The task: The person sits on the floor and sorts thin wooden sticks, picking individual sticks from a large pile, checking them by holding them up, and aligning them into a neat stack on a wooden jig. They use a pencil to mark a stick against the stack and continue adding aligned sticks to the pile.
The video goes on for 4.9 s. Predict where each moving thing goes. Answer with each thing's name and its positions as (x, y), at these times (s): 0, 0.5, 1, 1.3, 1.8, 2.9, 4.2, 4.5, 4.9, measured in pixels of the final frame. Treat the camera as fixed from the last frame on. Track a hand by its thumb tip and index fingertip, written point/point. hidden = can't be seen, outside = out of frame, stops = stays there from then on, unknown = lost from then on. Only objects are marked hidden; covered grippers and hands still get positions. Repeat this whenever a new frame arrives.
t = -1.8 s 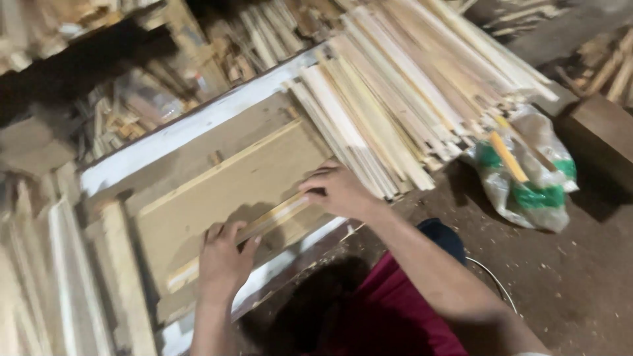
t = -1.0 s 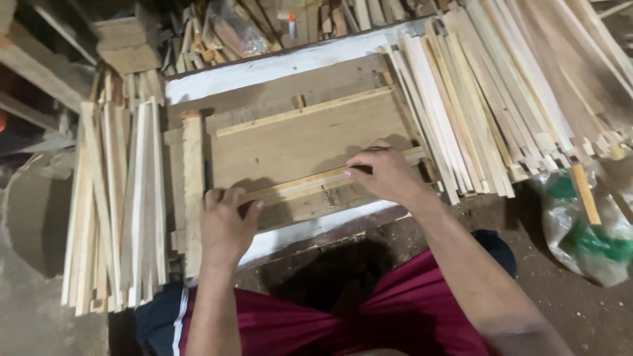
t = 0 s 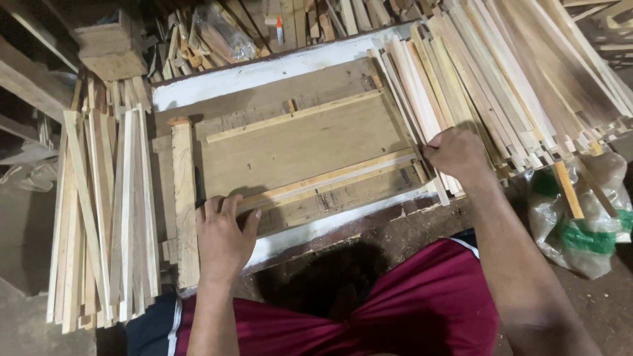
pinkish-white wooden stick: (415, 116) (413, 117) (415, 110) (297, 161) (296, 165) (310, 173) (312, 179) stops
pale yellow wooden stick: hidden hidden hidden hidden hidden (459, 108) (465, 99) (415, 123) (387, 138)
left hand: (261, 212)/(243, 199) (262, 215)/(240, 197) (257, 211)/(237, 195) (224, 181)/(194, 162) (200, 189)/(195, 188) (251, 194)/(244, 188) (504, 173)/(474, 152) (409, 120)/(410, 119) (303, 130)/(294, 115)
right hand: (430, 151)/(431, 150) (430, 161)/(431, 158) (440, 136)/(437, 153) (373, 175)/(366, 162) (337, 158)/(333, 149) (393, 142)/(391, 134) (499, 189)/(502, 184) (496, 195)/(494, 183) (494, 154)/(497, 142)

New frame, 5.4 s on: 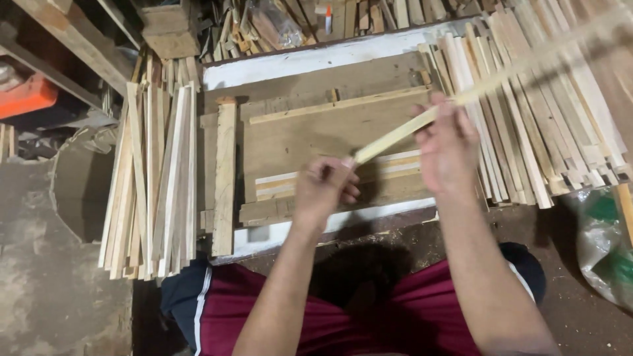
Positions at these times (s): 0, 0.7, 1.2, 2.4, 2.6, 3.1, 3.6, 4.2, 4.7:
pale yellow wooden stick: (465, 97) (346, 145) (352, 154) (375, 162) stops
pale peach wooden stick: hidden hidden hidden (538, 138) (515, 139) (490, 128) (514, 139) (391, 111) (357, 139)
left hand: (351, 159)/(349, 168) (267, 161)/(261, 151) (272, 166)/(270, 165) (527, 183)/(513, 170) (547, 152)/(521, 155) (449, 77)/(442, 71) (392, 129)/(386, 141) (380, 97)/(374, 89) (276, 137)/(260, 136)
right hand: (448, 98)/(440, 88) (367, 148)/(363, 137) (365, 163)/(364, 158) (575, 193)/(566, 199) (563, 213)/(544, 221) (599, 192)/(602, 176) (609, 132)/(603, 122) (443, 145)/(441, 126) (391, 146)/(389, 135)

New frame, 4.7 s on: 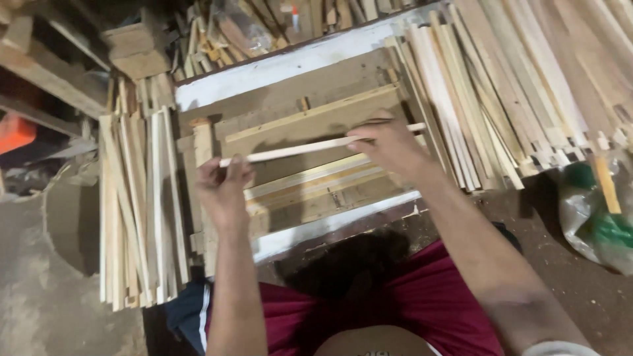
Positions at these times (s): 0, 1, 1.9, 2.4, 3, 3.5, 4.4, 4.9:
pale peach wooden stick: (321, 145) (333, 161) (325, 164) stops
cream wooden stick with brown patch: hidden hidden (567, 66) (519, 97) (534, 116) (381, 63) (313, 147) (322, 151)
left hand: (236, 158)/(221, 159) (265, 181)/(246, 179) (522, 173)/(511, 162) (540, 107)/(519, 112) (425, 93)/(427, 89) (378, 112)/(374, 112) (230, 174)/(230, 169) (235, 174)/(238, 168)
right hand: (355, 149)/(351, 138) (390, 142)/(386, 134) (569, 144)/(574, 143) (589, 179)/(590, 174) outside (423, 119)/(426, 98) (333, 148)/(331, 142) (336, 151)/(335, 146)

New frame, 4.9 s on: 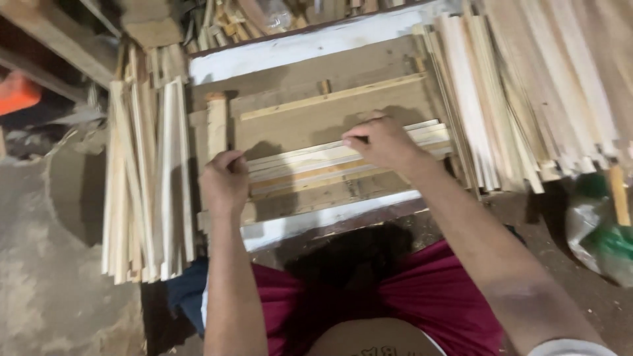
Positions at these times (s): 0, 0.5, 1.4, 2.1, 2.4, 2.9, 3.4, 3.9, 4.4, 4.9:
cream wooden stick: hidden hidden (561, 77) (466, 106) (408, 122) (338, 138) (322, 131) (330, 132) (331, 136) (343, 142)
left hand: (240, 161)/(244, 155) (249, 159)/(248, 158) (480, 167)/(477, 158) (506, 115)/(494, 98) (376, 112)/(375, 95) (237, 153)/(226, 147) (218, 159)/(212, 156) (228, 158)/(220, 153) (238, 157)/(238, 154) (275, 150)/(268, 146)
right hand: (348, 145)/(347, 139) (385, 136)/(382, 128) (586, 158)/(594, 152) (575, 187)/(561, 199) (543, 158)/(530, 151) (445, 128)/(446, 113) (346, 132)/(341, 116) (346, 133)/(344, 127) (354, 133)/(352, 129) (397, 131)/(393, 120)

